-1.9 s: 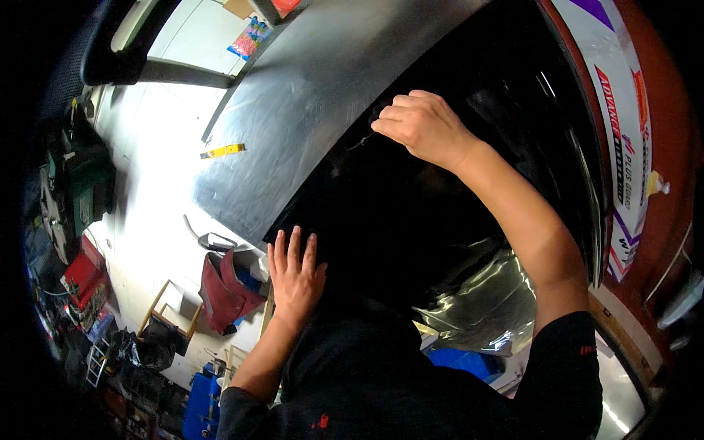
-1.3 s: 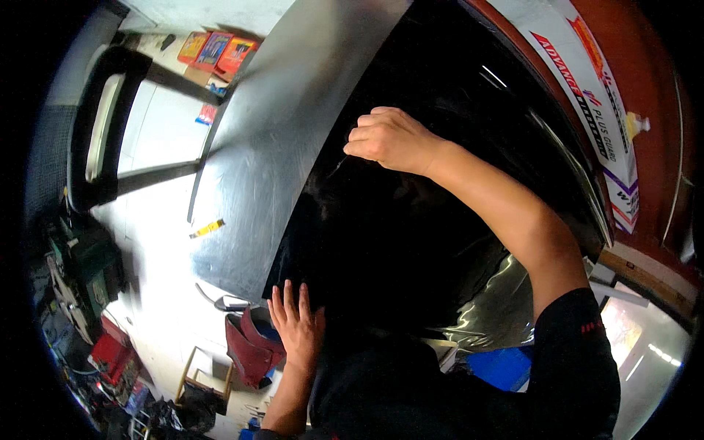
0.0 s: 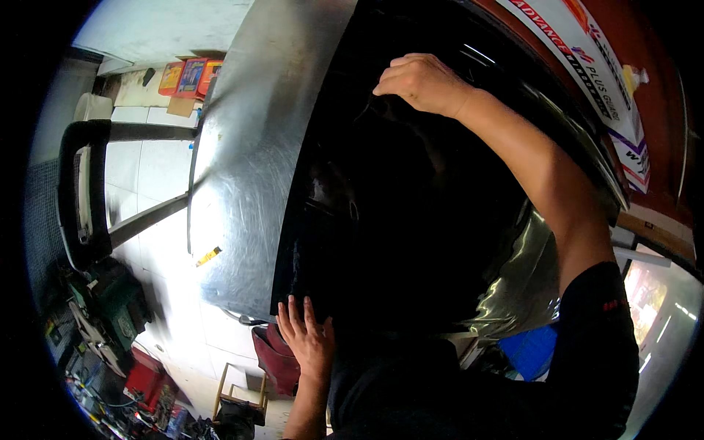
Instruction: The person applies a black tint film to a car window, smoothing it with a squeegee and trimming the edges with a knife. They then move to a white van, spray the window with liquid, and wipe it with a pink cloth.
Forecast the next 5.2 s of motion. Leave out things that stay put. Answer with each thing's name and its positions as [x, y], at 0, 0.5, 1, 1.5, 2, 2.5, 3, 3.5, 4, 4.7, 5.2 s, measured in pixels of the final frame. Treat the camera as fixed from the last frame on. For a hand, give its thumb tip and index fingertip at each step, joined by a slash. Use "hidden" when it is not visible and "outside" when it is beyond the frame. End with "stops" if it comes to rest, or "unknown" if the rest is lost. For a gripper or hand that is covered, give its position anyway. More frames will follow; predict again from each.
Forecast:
slim dark knife: [371, 101] [394, 77] [400, 81] [408, 88] [410, 90] [428, 95] [443, 99] [474, 108] [502, 122] [535, 143] [549, 153]
left hand: [326, 320]/[306, 299] [325, 320]/[305, 298] [323, 321]/[304, 299] [319, 320]/[300, 299] [313, 321]/[295, 298] [315, 322]/[295, 298] [314, 321]/[298, 297] [311, 323]/[296, 297] [308, 322]/[293, 296] [302, 318]/[285, 296] [300, 316]/[287, 298]
right hand: [386, 87]/[379, 91] [412, 67]/[405, 67] [418, 75]/[411, 74] [431, 89]/[419, 85] [431, 94]/[429, 95] [451, 100]/[441, 95] [469, 106]/[457, 100] [494, 118]/[483, 110] [516, 133]/[509, 123] [543, 152]/[540, 144] [556, 160]/[553, 154]

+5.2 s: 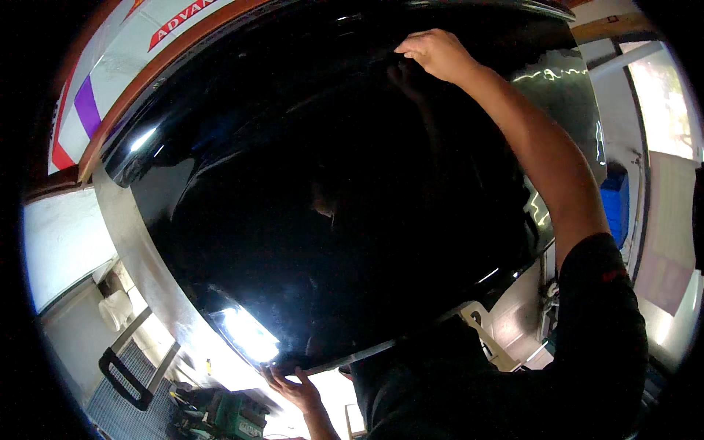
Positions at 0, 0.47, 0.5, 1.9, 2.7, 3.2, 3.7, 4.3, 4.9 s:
slim dark knife: [391, 54] [403, 49] [404, 49] [441, 64] [447, 87] [473, 111] [494, 175] [504, 260] [503, 317]
left hand: [294, 368]/[270, 363] [292, 367]/[269, 362] [292, 367]/[268, 362] [290, 365]/[267, 360] [288, 362]/[264, 357] [291, 361]/[265, 355] [289, 361]/[267, 355] [287, 357]/[264, 351] [268, 353]/[243, 350]
right hand: [406, 51]/[398, 48] [417, 48]/[409, 43] [418, 47]/[410, 43] [457, 69]/[449, 64] [453, 94]/[452, 84] [479, 111]/[478, 112] [496, 175]/[496, 166] [505, 259]/[507, 252] [501, 314]/[500, 310]

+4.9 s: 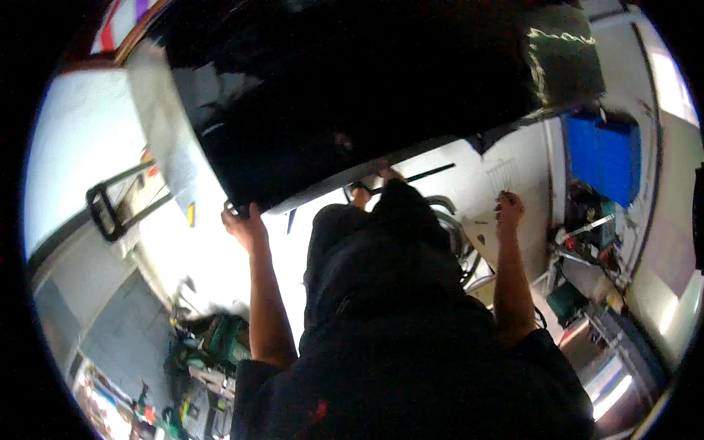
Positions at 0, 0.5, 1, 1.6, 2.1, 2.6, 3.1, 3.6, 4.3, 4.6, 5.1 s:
black tint film sheet: [341, 93] [331, 85] [355, 99] [366, 100] [359, 103] [362, 89] [368, 107] [370, 104] [383, 115] [379, 109] [374, 107]
slim dark knife: [503, 200] [502, 144] [565, 169] [551, 171] [562, 179] [556, 160] [545, 172] [535, 185] [535, 188] [534, 193] [537, 195]
left hand: [253, 205]/[229, 202] [245, 201]/[239, 202] [233, 240]/[233, 233] [253, 206]/[225, 198] [220, 175]/[219, 180] [194, 170]/[171, 164] [261, 142]/[229, 121] [257, 79]/[244, 58] [273, 67]/[257, 33] [278, 66]/[272, 29] [309, 40]/[301, 12]
right hand: [500, 195]/[498, 191] [490, 135]/[493, 138] [546, 168]/[545, 154] [540, 178]/[531, 168] [554, 174]/[549, 174] [550, 157]/[542, 159] [536, 169]/[532, 171] [527, 185]/[526, 186] [524, 191]/[520, 188] [512, 205]/[518, 194] [528, 200]/[519, 192]

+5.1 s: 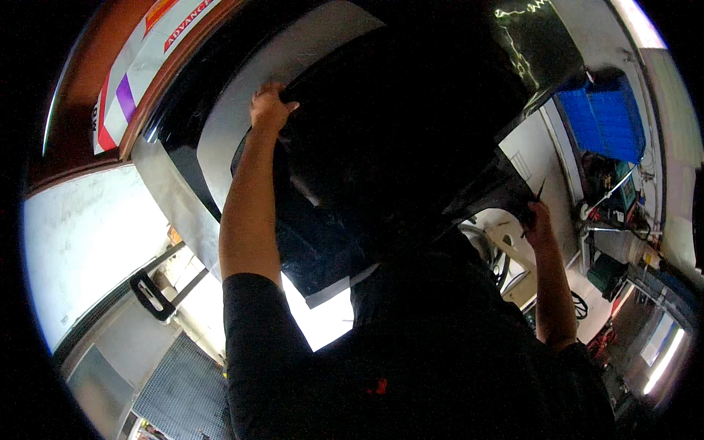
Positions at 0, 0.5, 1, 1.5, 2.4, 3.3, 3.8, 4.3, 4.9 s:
black tint film sheet: [368, 154] [375, 152] [373, 151] [331, 123] [342, 136] [334, 161] stops
slim dark knife: [539, 196] [535, 199] [533, 202] [499, 164] hidden hidden hidden [540, 261] [471, 164]
long steel ruler: hidden hidden hidden hidden hidden [517, 288] [477, 248] [383, 166] [353, 241]
left hand: [294, 105]/[279, 80] [304, 112]/[282, 79] [291, 102]/[278, 82] [215, 66]/[202, 52] [357, 203]/[348, 171] [337, 217]/[339, 188] [408, 242]/[415, 219] [390, 258]/[390, 203] [325, 261]/[330, 255]
right hand: [531, 204]/[521, 197] [525, 209]/[517, 200] [522, 211]/[516, 203] [491, 174]/[486, 172] [483, 250]/[483, 251] [449, 344]/[458, 350] [461, 350]/[462, 354] [541, 267]/[544, 260] [476, 154]/[461, 143]

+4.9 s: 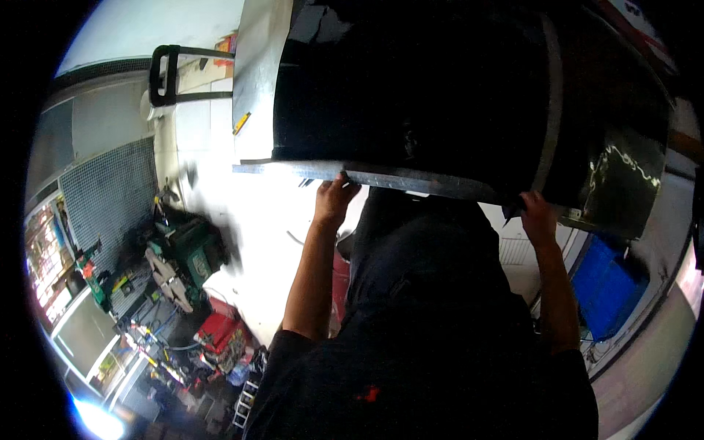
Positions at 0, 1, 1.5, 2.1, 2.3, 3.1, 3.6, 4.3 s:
slim dark knife: [514, 214] hidden hidden hidden hidden hidden hidden [332, 123]
long steel ruler: [380, 180] [417, 180] [424, 178] [431, 173] [431, 172] [404, 167] [407, 166] [338, 151]
left hand: [343, 174]/[349, 174] [311, 173]/[300, 172] [319, 165]/[302, 160] [306, 162]/[272, 153] [308, 162]/[274, 155] [327, 164]/[286, 154] [330, 161]/[289, 153] [344, 157]/[296, 150]
right hand: [524, 212]/[522, 194] [511, 213]/[515, 191] [523, 214]/[524, 196] [520, 204]/[525, 187] [520, 203]/[526, 187] [530, 196]/[535, 184] [533, 195]/[539, 183] [347, 131]/[343, 126]

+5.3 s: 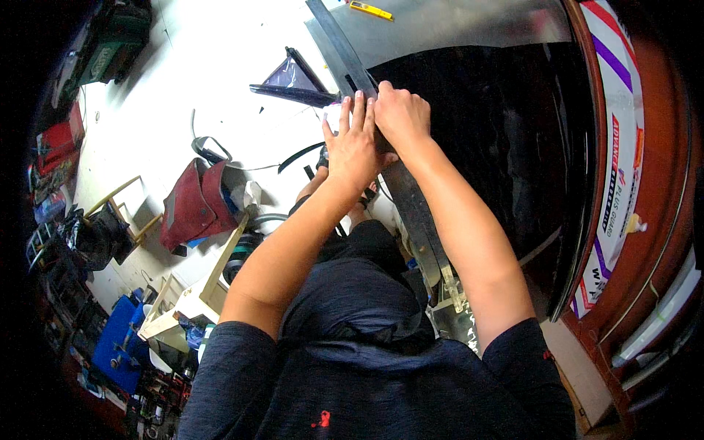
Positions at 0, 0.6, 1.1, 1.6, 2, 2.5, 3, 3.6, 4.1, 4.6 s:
slim dark knife: [380, 90] [381, 96] [390, 120] [411, 163] [411, 166] [415, 181] [435, 227] [435, 229] [450, 276] [456, 298]
long steel ruler: [391, 148] [397, 162] [396, 170] [397, 156] [400, 156] [397, 154] [402, 169] [406, 172] [415, 200] [419, 211]
left hand: [391, 152]/[371, 100] [393, 151]/[372, 99] [388, 148]/[370, 97] [391, 152]/[372, 97] [402, 174]/[384, 125] [406, 185]/[387, 138] [401, 184]/[387, 136] [420, 217]/[413, 175] stops
right hand: [377, 100]/[388, 98] [379, 101]/[387, 104] [396, 126]/[400, 126] [413, 174]/[419, 171] [416, 174]/[420, 174] [420, 190]/[424, 188] [437, 237]/[441, 236] [437, 238]/[441, 238] [451, 282]/[454, 281] [458, 306]/[459, 303]

